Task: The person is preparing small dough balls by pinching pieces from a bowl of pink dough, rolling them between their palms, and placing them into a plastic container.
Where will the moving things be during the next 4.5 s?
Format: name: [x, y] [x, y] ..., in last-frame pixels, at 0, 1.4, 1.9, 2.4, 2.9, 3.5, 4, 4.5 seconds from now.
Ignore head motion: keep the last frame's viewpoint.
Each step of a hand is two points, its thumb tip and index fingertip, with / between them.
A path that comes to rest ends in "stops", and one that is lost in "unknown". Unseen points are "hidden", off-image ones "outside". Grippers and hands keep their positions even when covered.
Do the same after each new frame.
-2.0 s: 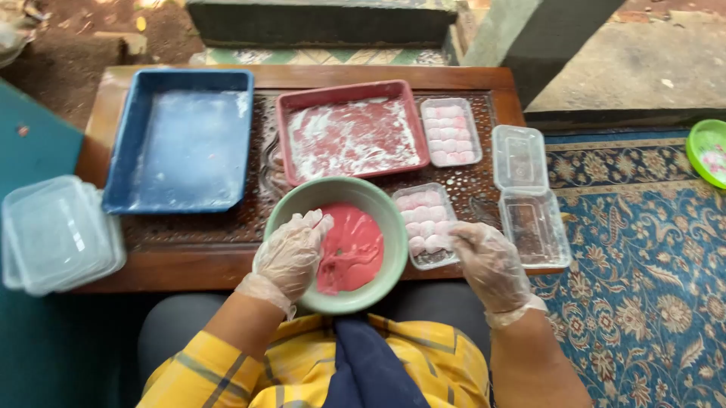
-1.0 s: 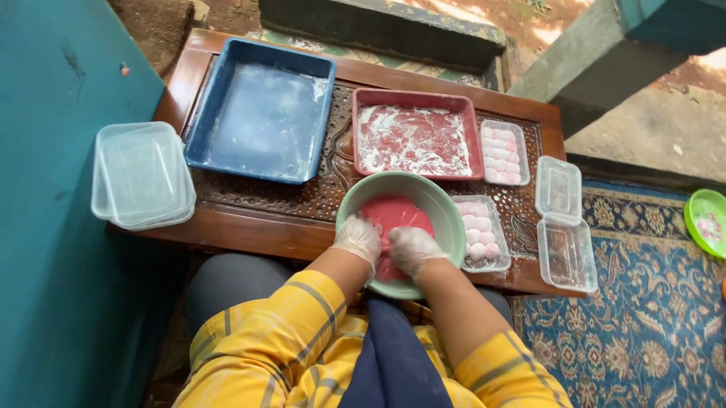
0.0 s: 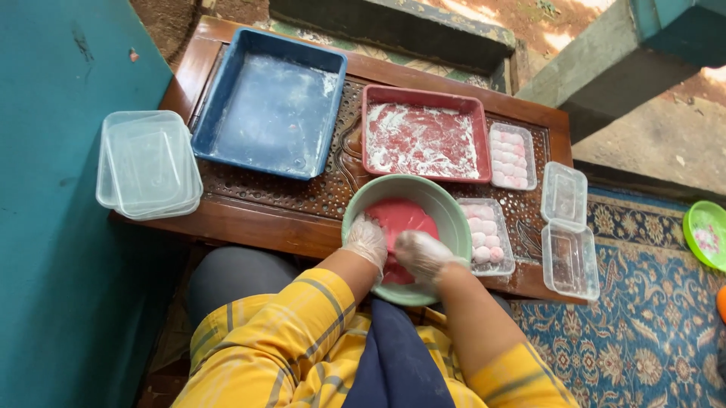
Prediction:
small piece of pink dough: hidden [417, 250] [501, 244] [423, 256] [415, 307] [372, 290] [339, 257] [344, 255]
left hand: [399, 233]/[386, 226] [420, 256]/[428, 244] [407, 254]/[397, 241] [433, 271]/[424, 259] [418, 312]/[415, 323] [386, 298]/[384, 301] [352, 256]/[346, 258] [357, 255]/[350, 256]
right hand: [404, 249]/[399, 253] [409, 258]/[408, 253] [530, 250]/[501, 234] [438, 282]/[435, 248] [411, 315]/[404, 299] [387, 314]/[396, 279] [379, 258]/[383, 254] [379, 245]/[379, 239]

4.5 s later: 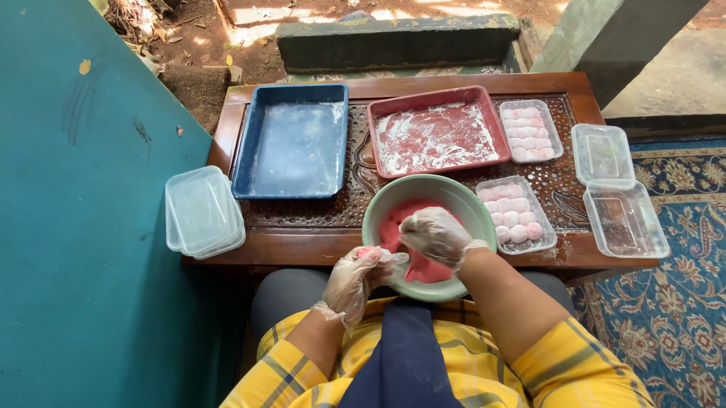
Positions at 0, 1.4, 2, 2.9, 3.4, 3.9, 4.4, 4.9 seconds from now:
small piece of pink dough: [368, 253] [444, 272] [417, 284] [421, 285] [406, 287] [427, 285] [431, 285] [435, 286]
left hand: [379, 250]/[373, 253] [400, 284]/[409, 252] [419, 285]/[421, 287] [424, 285]/[435, 288] [423, 290]/[428, 299] [404, 289]/[428, 284] [424, 289]/[433, 295] [417, 295]/[423, 299]
right hand: [401, 239]/[401, 234] [434, 274]/[434, 293] [428, 299]/[412, 268] [416, 302]/[408, 283] [413, 307]/[409, 285] [443, 286]/[437, 267] [404, 312]/[404, 293] [452, 285]/[445, 276]

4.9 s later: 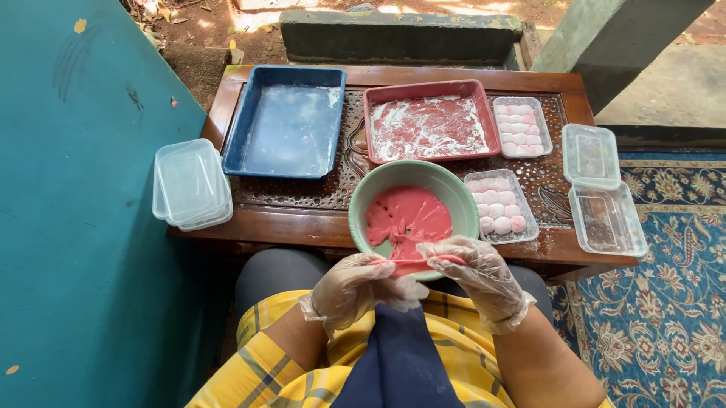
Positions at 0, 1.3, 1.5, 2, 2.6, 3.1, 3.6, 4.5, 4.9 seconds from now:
small piece of pink dough: [413, 262] [391, 259] [385, 260] [398, 273] [399, 261] [387, 269] [410, 269] [386, 274] [414, 262]
left hand: [394, 269]/[400, 274] [365, 228]/[393, 259] [402, 253]/[411, 257] [400, 261]/[412, 270] [399, 250]/[417, 262] [403, 272]/[407, 275] [394, 271]/[391, 278] [405, 268]/[411, 271] [387, 264]/[394, 264]
right hand: [430, 263]/[424, 254] [412, 259]/[406, 247] [382, 278]/[377, 247] [388, 291]/[389, 266] [392, 269]/[389, 241] [391, 287]/[389, 243] [429, 283]/[420, 270] [391, 288]/[386, 273] [435, 265]/[431, 263]

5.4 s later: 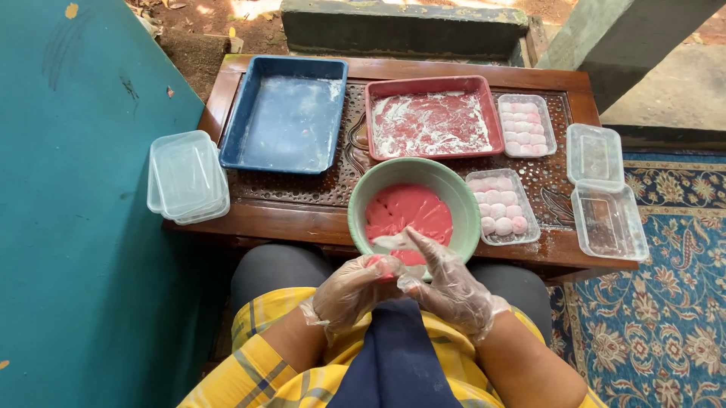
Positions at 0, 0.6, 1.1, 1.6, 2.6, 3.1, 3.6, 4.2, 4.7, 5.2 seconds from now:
small piece of pink dough: [380, 266] [403, 275] [387, 272] [453, 225] hidden hidden [342, 237] [349, 243] [352, 242] [363, 248]
left hand: [392, 265]/[397, 267] [382, 270]/[386, 273] [381, 259]/[386, 274] [331, 229]/[396, 216] [324, 219]/[388, 198] [362, 248]/[377, 227] [350, 210]/[350, 211] [356, 219]/[356, 221] [357, 219]/[363, 223] [344, 216]/[369, 224]
right hand: [404, 286]/[408, 230] [424, 275]/[422, 271] [410, 269]/[393, 229] [458, 231]/[447, 221] [343, 294]/[324, 262] [333, 313]/[317, 261] [415, 204]/[411, 207] [397, 237]/[399, 241] [421, 202]/[414, 199] [390, 248]/[386, 226]

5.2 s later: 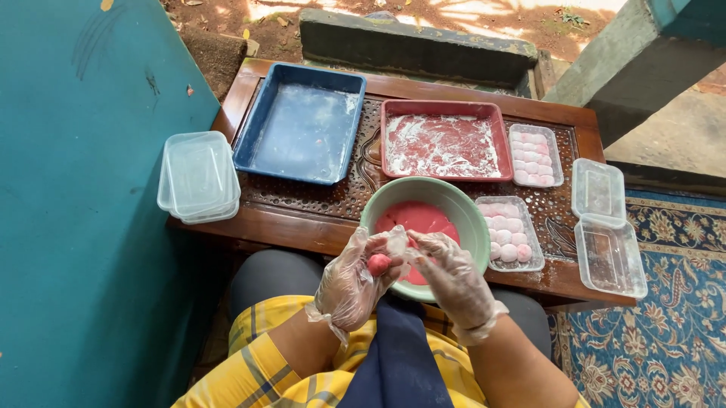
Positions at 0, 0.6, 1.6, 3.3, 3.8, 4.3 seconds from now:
left hand: [364, 231]/[386, 240] [379, 244]/[387, 233] [394, 292]/[404, 276] [382, 231]/[441, 221] [423, 250]/[432, 212] [399, 277]/[436, 267]
right hand: [406, 266]/[402, 244] [396, 287]/[395, 250] [391, 283]/[380, 217] [391, 337]/[370, 262] [386, 319]/[371, 253] [377, 320]/[356, 252]

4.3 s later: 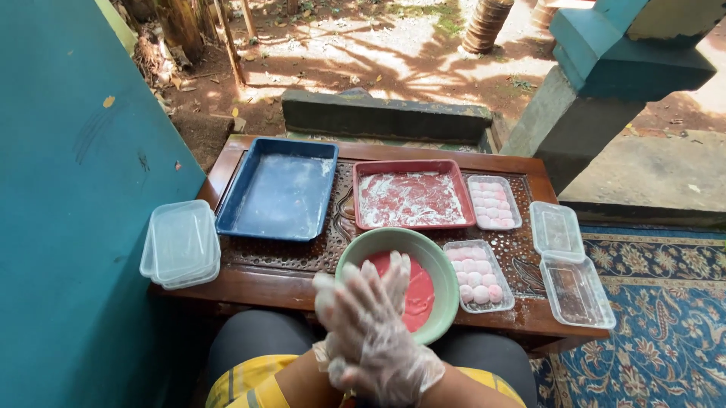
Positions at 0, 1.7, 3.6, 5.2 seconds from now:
left hand: [377, 327]/[413, 314] [309, 290]/[333, 256] [412, 336]/[425, 295] [390, 334]/[381, 295]
right hand: [344, 363]/[323, 301] [378, 314]/[379, 286] [373, 307]/[364, 255] [351, 356]/[336, 306]

